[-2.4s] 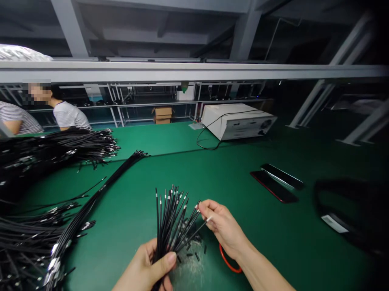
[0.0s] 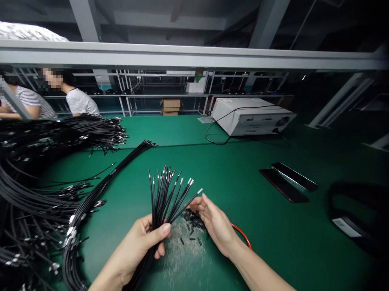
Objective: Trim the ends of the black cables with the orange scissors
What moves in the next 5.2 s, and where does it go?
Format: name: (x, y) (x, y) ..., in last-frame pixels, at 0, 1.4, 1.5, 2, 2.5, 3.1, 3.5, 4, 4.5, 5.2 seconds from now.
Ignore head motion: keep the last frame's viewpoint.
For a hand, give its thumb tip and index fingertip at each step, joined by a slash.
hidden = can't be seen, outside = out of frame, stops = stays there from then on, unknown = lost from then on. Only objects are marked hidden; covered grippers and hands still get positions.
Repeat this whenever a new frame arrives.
bundle of black cables: (158, 226) (166, 243) (168, 241) (173, 245) (173, 241) (176, 248) (173, 245) (175, 245) (161, 228) (88, 258)
left hand: (171, 223)/(167, 230) (181, 241)/(180, 242) (182, 244)/(182, 243) (185, 247)/(182, 249) (185, 246)/(181, 250) (189, 254)/(184, 255) (188, 249)/(184, 255) (188, 249)/(184, 254) (174, 221)/(172, 232) (102, 227)/(118, 223)
right hand: (204, 195)/(192, 202) (203, 191)/(202, 197) (204, 191)/(200, 194) (230, 183)/(224, 184) (206, 201)/(206, 203) (201, 205)/(202, 207) (221, 186)/(220, 193) (207, 195)/(209, 197) (213, 194)/(210, 198) outside

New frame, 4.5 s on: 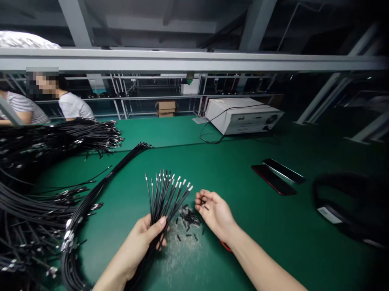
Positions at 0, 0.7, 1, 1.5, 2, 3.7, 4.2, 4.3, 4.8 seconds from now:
bundle of black cables: (156, 225) (58, 282) (59, 285) outside outside hidden (125, 289) (134, 288) (134, 288)
orange scissors: (226, 245) (226, 245) (226, 245) (226, 245) (226, 245) (226, 245) (226, 245) (226, 245) (222, 231)
pair of black cables: hidden hidden hidden hidden hidden (158, 267) (154, 288) (158, 282) (159, 278)
pile of black cable offcuts: (188, 221) (188, 221) (177, 223) (186, 225) (190, 221) stops
left hand: (168, 218)/(168, 229) (97, 225)/(114, 221) (102, 233)/(119, 230) (119, 252)/(126, 261) (90, 250)/(87, 237) unknown
right hand: (206, 190)/(203, 194) outside (172, 246)/(166, 210) (189, 217)/(185, 193) (155, 230)/(160, 224) (153, 268)/(150, 260) (158, 264)/(166, 286) (160, 261)/(165, 285) (223, 230)/(221, 222)

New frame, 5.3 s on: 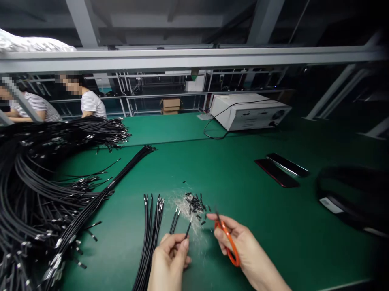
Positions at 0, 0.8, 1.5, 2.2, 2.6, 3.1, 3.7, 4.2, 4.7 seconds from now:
orange scissors: (227, 240) (217, 248) (204, 252) (207, 250) (211, 249) (214, 257) (213, 250) (237, 254) (231, 262)
single black cable: (186, 235) (189, 241) (192, 248) (196, 243) (196, 247) (196, 240) (187, 239) (198, 241) (200, 241)
left hand: (189, 238)/(189, 238) (187, 248)/(188, 244) (191, 254)/(194, 248) (195, 247)/(200, 244) (198, 250)/(201, 245) (196, 240)/(198, 250) (188, 239)/(190, 243) (203, 243)/(202, 245) (204, 243)/(200, 239)
right hand: (213, 225)/(209, 212) (202, 232)/(201, 231) (203, 236)/(198, 239) (205, 233)/(205, 245) (201, 232)/(202, 241) (206, 243)/(202, 246) (197, 242)/(201, 239) (219, 251)/(223, 240) (216, 255)/(215, 241)

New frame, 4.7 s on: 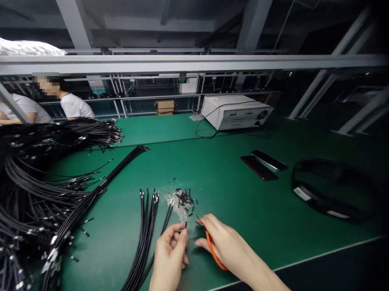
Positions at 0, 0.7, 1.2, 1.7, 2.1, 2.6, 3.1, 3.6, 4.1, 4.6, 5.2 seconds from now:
orange scissors: (211, 243) (202, 235) (204, 237) (209, 231) (206, 231) (210, 228) (213, 247) (209, 246) (207, 242) (206, 236) (207, 235)
single black cable: (185, 227) (185, 225) (186, 226) (188, 226) (186, 228) (194, 236) (187, 230) (187, 231) (186, 230) stops
left hand: (187, 228)/(186, 227) (186, 225)/(187, 229) (188, 225)/(188, 226) (193, 228)/(189, 232) (188, 227)/(191, 235) (192, 233)/(198, 245) (190, 230)/(192, 242) (190, 231)/(192, 242) (188, 230)/(192, 240) (187, 229)/(186, 229) (186, 230)/(189, 236)
right hand: (199, 238)/(198, 227) (197, 225)/(200, 230) (199, 225)/(202, 229) (192, 216)/(192, 223) (188, 219)/(190, 226) (193, 227)/(194, 233) (199, 243)/(206, 235) (199, 239)/(206, 236) (197, 236)/(207, 235) (187, 222)/(190, 228) (188, 221)/(190, 227)

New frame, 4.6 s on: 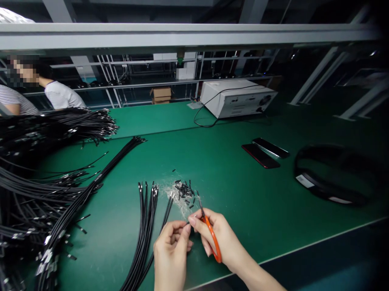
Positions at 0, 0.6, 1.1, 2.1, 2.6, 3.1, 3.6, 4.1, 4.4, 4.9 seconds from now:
orange scissors: (210, 231) (211, 230) (211, 230) (208, 232) (207, 233) (212, 226) (215, 230) (216, 236) (212, 239) (211, 240)
left hand: (189, 225)/(188, 224) (188, 226)/(191, 230) (188, 225)/(188, 227) (193, 225)/(192, 233) (192, 226)/(192, 230) (191, 226)/(191, 229) (194, 228)/(196, 234) stops
right hand: (189, 218)/(192, 223) (190, 217)/(192, 222) (191, 217)/(194, 224) (197, 236)/(205, 227) (197, 229)/(203, 226) (198, 217)/(206, 224) (194, 215)/(197, 223) (195, 219)/(195, 225) (193, 222)/(195, 230) (201, 235)/(207, 233)

